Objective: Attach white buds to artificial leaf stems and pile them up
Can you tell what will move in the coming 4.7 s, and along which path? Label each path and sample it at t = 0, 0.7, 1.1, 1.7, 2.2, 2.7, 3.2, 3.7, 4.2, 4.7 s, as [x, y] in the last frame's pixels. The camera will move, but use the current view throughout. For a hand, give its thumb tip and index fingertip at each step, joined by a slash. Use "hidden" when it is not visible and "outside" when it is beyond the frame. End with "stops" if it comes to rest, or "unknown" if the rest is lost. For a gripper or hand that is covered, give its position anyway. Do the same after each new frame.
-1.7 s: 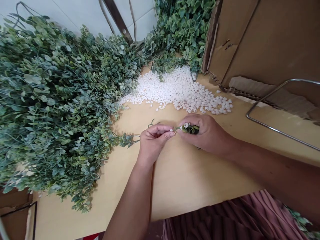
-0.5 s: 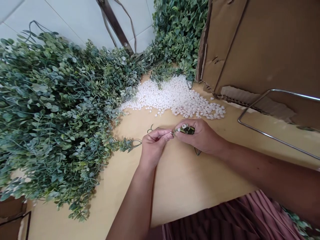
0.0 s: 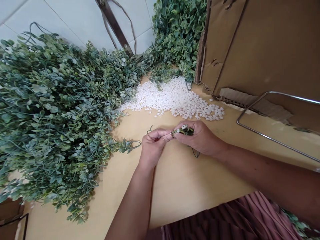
green leaf sprig: [126, 146] [123, 151] [122, 154] [144, 134] [171, 143] [173, 136] [176, 137] [176, 140] [175, 140] [173, 141]
left hand: [177, 135]/[173, 135] [139, 129]/[140, 130] [112, 128]/[117, 127] [122, 128]/[127, 126] [162, 138]/[162, 137] [153, 126]/[152, 125] unknown

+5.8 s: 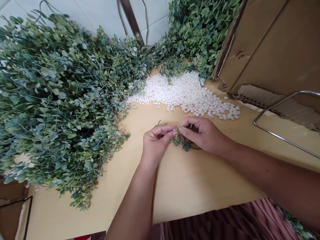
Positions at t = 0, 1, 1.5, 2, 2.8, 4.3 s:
green leaf sprig: [183, 139] [183, 137] [191, 135] [182, 139] [189, 137] [183, 138]
small white bud: [174, 130] [178, 122] [203, 124] hidden hidden hidden
left hand: [181, 133]/[175, 128] [173, 130]/[168, 125] [177, 133]/[175, 131] [179, 129]/[174, 125] [153, 119]/[151, 114] [180, 131]/[175, 127]
right hand: [177, 130]/[183, 135] [177, 124]/[181, 128] [191, 115]/[197, 127] [181, 134]/[182, 137] [182, 126]/[188, 128] [181, 132]/[186, 138]

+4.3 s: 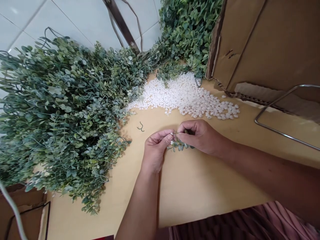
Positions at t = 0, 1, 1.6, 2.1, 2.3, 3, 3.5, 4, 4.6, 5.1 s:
green leaf sprig: [180, 143] [181, 144] [183, 148] [185, 139] [180, 157] [182, 144] [181, 144] [180, 138] [184, 156] [185, 165]
left hand: [176, 136]/[172, 132] [178, 136]/[173, 132] [182, 138]/[176, 135] [177, 147]/[174, 138] [174, 142]/[173, 139] [165, 115]/[166, 111] [165, 119]/[161, 116] [170, 122]/[166, 118] [173, 144]/[169, 139] [163, 140]/[159, 134]
right hand: [178, 136]/[183, 142] [177, 137]/[183, 143] [178, 140]/[183, 144] [176, 128]/[182, 133] [185, 121]/[194, 142] [177, 132]/[185, 137] [176, 132]/[179, 138] [176, 128]/[177, 133] [174, 143]/[170, 145] [175, 157]/[178, 160]

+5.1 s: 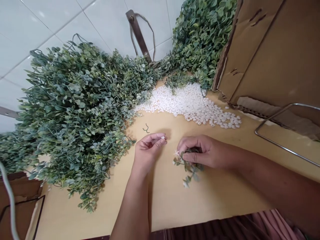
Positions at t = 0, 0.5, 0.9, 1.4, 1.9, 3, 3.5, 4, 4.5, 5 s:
green leaf sprig: [189, 165] [184, 151] [185, 154] [186, 155] [187, 155] [186, 158] [186, 157] [186, 155] [185, 152] [183, 153]
left hand: [170, 141]/[166, 136] [179, 145]/[177, 141] [179, 144]/[177, 141] [182, 145]/[177, 142] [183, 144]/[177, 142] [181, 142]/[177, 140] [181, 141]/[178, 140] [182, 138]/[177, 138] [179, 136]/[177, 134] [180, 137]/[177, 135]
right hand: [181, 157]/[183, 161] [178, 144]/[183, 148] [180, 142]/[183, 147] [182, 143]/[185, 147] [182, 142]/[187, 146] [181, 143]/[182, 147] [181, 141]/[181, 146] [180, 140]/[181, 144] stops

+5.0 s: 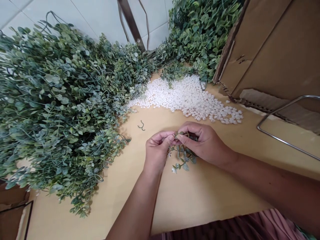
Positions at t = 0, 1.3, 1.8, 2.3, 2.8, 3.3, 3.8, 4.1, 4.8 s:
green leaf sprig: hidden hidden hidden [110, 142] [167, 137] [195, 132] [205, 159] [190, 139] [197, 139]
small green leaf sprig: hidden hidden hidden hidden [141, 142] [172, 135] [140, 127] [128, 132] [130, 134]
left hand: [179, 135]/[175, 133] [180, 132]/[184, 135] unknown

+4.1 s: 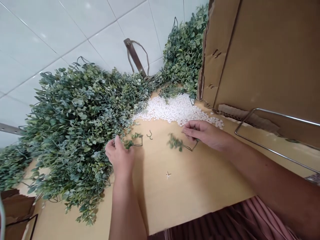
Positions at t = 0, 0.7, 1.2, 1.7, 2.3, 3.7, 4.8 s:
green leaf sprig: [182, 142] [188, 143] [179, 143] [188, 150] [179, 149] stops
left hand: [130, 146]/[120, 137] [186, 139]/[187, 137] [176, 134]/[173, 136] [168, 123]/[173, 122] [171, 133]/[170, 133] [175, 139]/[172, 136] [178, 140]/[174, 139]
right hand: [180, 131]/[186, 133] [183, 144]/[181, 129] [178, 137]/[183, 142] [180, 131]/[184, 137] [178, 133]/[179, 139] [177, 138]/[178, 143] [177, 141]/[178, 145]

